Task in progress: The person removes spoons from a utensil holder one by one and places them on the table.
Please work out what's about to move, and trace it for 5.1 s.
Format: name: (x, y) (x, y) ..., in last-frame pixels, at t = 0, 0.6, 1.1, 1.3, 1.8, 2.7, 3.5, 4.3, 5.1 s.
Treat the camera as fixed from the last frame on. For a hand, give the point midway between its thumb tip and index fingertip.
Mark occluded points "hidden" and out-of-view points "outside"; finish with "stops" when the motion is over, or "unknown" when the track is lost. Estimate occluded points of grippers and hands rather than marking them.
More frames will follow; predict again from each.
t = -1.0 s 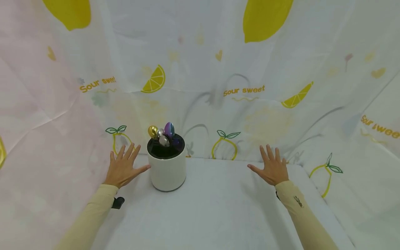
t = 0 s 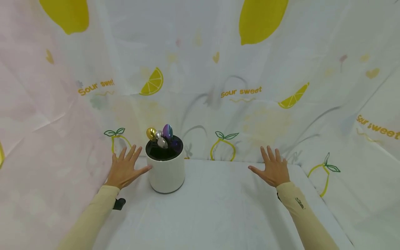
slender dark purple spoon: (176, 144) (176, 144) (176, 144) (176, 144) (176, 144) (176, 144) (174, 145) (175, 130) (201, 133)
right hand: (253, 158) (254, 159) (243, 151) (232, 147) (213, 147) (180, 150) (173, 149) (176, 130) (201, 122)

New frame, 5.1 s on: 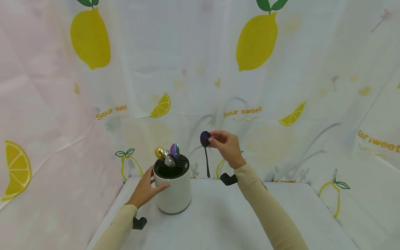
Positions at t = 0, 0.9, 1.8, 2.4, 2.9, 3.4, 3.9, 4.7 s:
slender dark purple spoon: (206, 149) (214, 170) (215, 186) (215, 196) (215, 204) (216, 209) stops
right hand: (205, 138) (214, 155) (217, 169) (217, 179) (217, 186) (217, 191) (218, 193) (218, 195)

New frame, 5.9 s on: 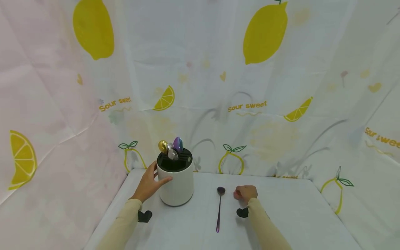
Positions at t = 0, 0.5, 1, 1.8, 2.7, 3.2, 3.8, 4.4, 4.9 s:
iridescent spoon with ornate handle: (178, 144) (178, 144) (178, 144) (178, 144) (178, 145) (178, 144) (180, 140) (186, 133) (200, 129)
right hand: (234, 189) (221, 176) (206, 160) (188, 147) (179, 148) (178, 147) (180, 141) (188, 125) (204, 119)

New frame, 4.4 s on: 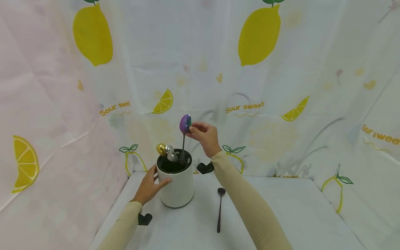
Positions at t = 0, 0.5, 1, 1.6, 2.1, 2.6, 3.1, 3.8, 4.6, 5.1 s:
iridescent spoon with ornate handle: (184, 135) (198, 131) (222, 147) (230, 164) (235, 177) (236, 187) (237, 196) (236, 203) (237, 204) (236, 197)
right hand: (186, 127) (201, 120) (220, 136) (230, 150) (237, 162) (238, 174) (239, 183) (239, 190) (241, 193) (247, 194)

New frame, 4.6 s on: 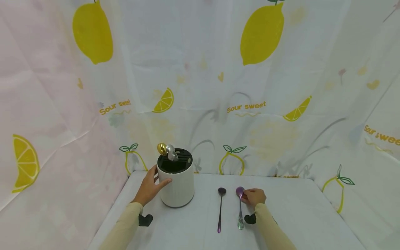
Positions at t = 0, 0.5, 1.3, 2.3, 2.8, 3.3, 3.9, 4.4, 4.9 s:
silver spoon with black handle: (173, 157) (173, 157) (173, 157) (173, 157) (172, 157) (172, 156) (177, 152) (181, 145) (196, 146)
right hand: (242, 193) (248, 194) (246, 189) (185, 153) (173, 155) (171, 157) (177, 151) (182, 144) (203, 133)

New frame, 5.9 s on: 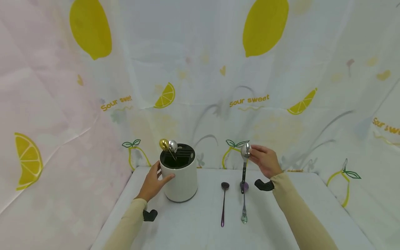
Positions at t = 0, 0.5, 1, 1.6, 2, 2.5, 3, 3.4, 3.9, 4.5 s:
silver spoon with black handle: (244, 165) (253, 180) (258, 190) (261, 199) (261, 201) (262, 204) (262, 206) stops
right hand: (246, 148) (254, 160) (259, 169) (259, 179) (259, 181) (261, 186) (262, 189) (265, 191) (270, 193) (271, 190)

